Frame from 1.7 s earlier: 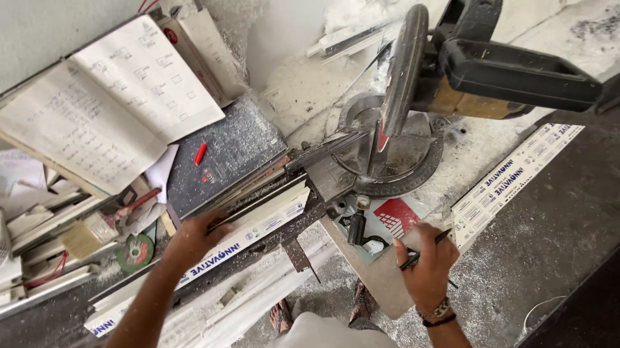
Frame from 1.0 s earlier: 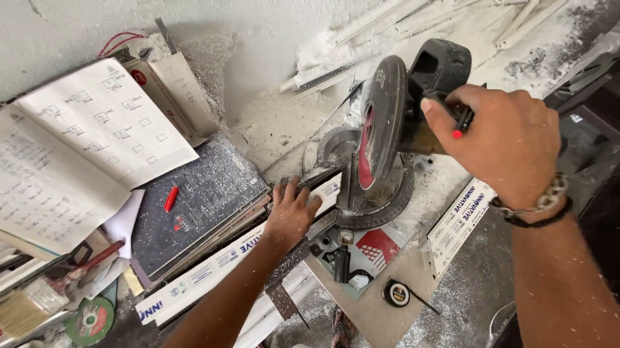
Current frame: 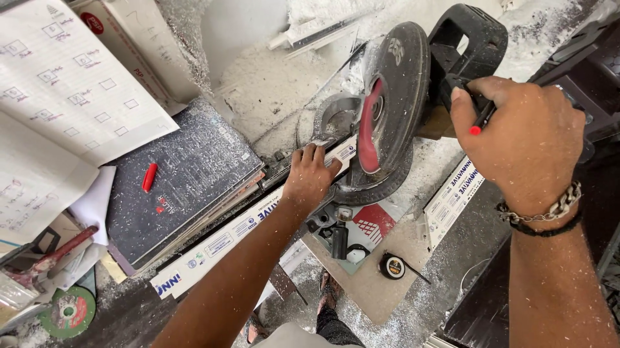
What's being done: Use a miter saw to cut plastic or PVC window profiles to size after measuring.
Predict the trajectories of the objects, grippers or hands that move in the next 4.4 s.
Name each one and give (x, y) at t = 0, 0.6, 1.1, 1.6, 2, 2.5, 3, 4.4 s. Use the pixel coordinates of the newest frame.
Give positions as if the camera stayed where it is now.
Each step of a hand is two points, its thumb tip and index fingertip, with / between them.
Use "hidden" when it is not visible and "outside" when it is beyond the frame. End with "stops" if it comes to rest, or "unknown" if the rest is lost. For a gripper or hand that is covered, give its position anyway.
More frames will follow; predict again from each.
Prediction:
black marker with red end: (482, 118) (478, 127) (481, 127) (479, 131) (474, 139) (468, 149) (458, 163) (427, 198)
miter saw with red blade: (424, 97) (423, 99) (427, 98) (429, 98) (428, 101) (428, 102) (427, 109) (412, 123)
right hand: (459, 92)/(478, 89) (456, 103)/(471, 98) (458, 101)/(471, 98) (458, 105)/(471, 106) (458, 112)/(469, 111) (455, 123)/(461, 120) (453, 137)/(456, 128) (427, 171)/(431, 159)

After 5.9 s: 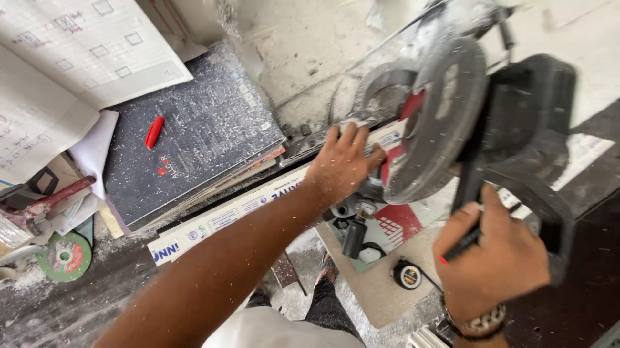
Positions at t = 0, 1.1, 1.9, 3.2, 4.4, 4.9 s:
white PVC window profile: (281, 189) (140, 296) (115, 332) (123, 320) (129, 299) (33, 324)
black tape measure: (408, 276) (407, 281) (404, 286) (216, 335) (246, 234) (239, 238)
black marker with red end: (461, 246) (417, 282) (416, 287) (237, 320) hidden hidden
miter saw with red blade: (475, 121) (315, 213) stops
left hand: (358, 162)/(380, 145) (209, 285)/(191, 264) (150, 336)/(71, 307) (205, 335)/(219, 339) outside (32, 323)/outside
right hand: (481, 200)/(492, 184) (394, 283)/(411, 262) (391, 282)/(407, 265) (212, 328)/(213, 319) (284, 204)/(295, 200) unknown

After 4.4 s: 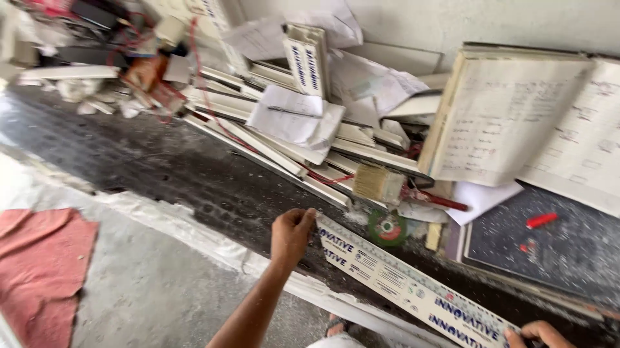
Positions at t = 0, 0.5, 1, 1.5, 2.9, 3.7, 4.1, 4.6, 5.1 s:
white PVC window profile: (418, 295) (352, 248) (394, 285) (405, 286) stops
black tape measure: (528, 341) (515, 336) (503, 331) outside outside outside stops
left hand: (311, 209)/(314, 223) (357, 249)/(359, 221) (423, 330)/(432, 282) (419, 329)/(436, 277) outside outside outside outside outside

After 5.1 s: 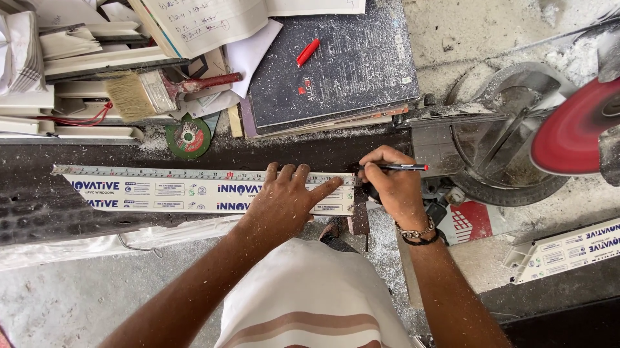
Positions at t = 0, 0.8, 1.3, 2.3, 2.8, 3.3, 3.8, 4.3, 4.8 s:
white PVC window profile: (210, 192) (211, 195) (206, 196) (204, 196) (222, 207) (297, 190) (376, 148) (382, 140) (387, 141)
black tape measure: (369, 189) (374, 180) (377, 178) (380, 173) (416, 233) (473, 275) (470, 280) stops
black marker with red end: (396, 167) (390, 185) (386, 185) (382, 183) (432, 258) (492, 288) outside outside outside
miter saw with red blade: (601, 116) (601, 116) (601, 116) (601, 116) (601, 116) (601, 116) outside outside outside
left hand: (327, 221)/(343, 178) (305, 223)/(315, 173) (288, 222)/(288, 170) (287, 226)/(284, 174) (290, 240)/(296, 207) (341, 218)/(360, 168) (457, 171)/(473, 134) (461, 165)/(468, 132) (460, 166)/(468, 136)
right hand: (368, 167)/(360, 168) (360, 181)/(358, 176) (359, 182)/(360, 177) (361, 181)/(366, 176) (412, 243)/(409, 230) (480, 271)/(500, 272) outside outside outside

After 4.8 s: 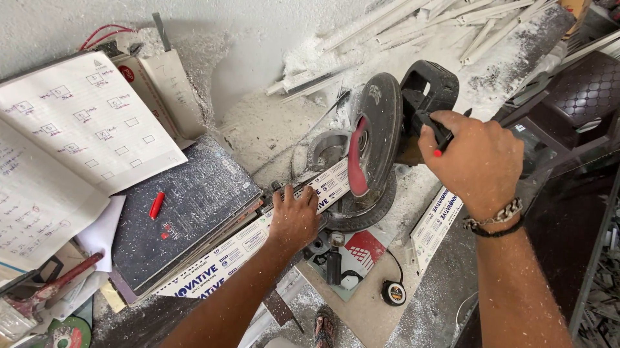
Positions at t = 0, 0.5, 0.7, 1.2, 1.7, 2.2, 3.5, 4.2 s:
black marker with red end: (449, 135) (443, 153) (443, 153) (436, 167) (433, 176) (429, 182) (406, 215) (400, 219)
miter saw with red blade: (397, 133) (398, 139) (400, 137) (399, 138) (400, 140) (401, 140) (393, 153) (388, 158)
left hand: (317, 220)/(310, 198) (314, 219)/(310, 200) (314, 221)/(310, 199) (314, 224)/(311, 195) stops
right hand: (426, 130)/(438, 117) (421, 141)/(432, 131) (421, 143)/(433, 133) (419, 150)/(429, 142) (417, 158)/(427, 148) (415, 162)/(425, 152) (398, 188)/(409, 173) (396, 190)/(406, 177)

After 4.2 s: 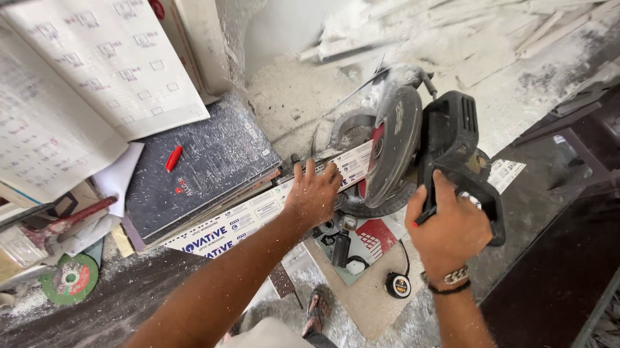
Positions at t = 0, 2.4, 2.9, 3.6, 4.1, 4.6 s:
white PVC window profile: (271, 204) (223, 255) (119, 347) (136, 331) stops
black tape measure: (398, 285) (398, 285) (396, 293) (284, 310) (297, 252) (306, 236)
black marker with red end: (427, 214) (453, 311) (404, 293) (295, 298) (304, 245) (311, 228)
miter saw with red blade: (420, 147) (448, 110) stops
left hand: (329, 209)/(338, 175) (245, 305)/(222, 251) (158, 338)/(120, 311) outside outside outside
right hand: (429, 182)/(443, 169) (447, 305)/(446, 299) (380, 296)/(391, 275) (275, 303)/(272, 294) (287, 249)/(296, 238) (291, 240)/(296, 232)

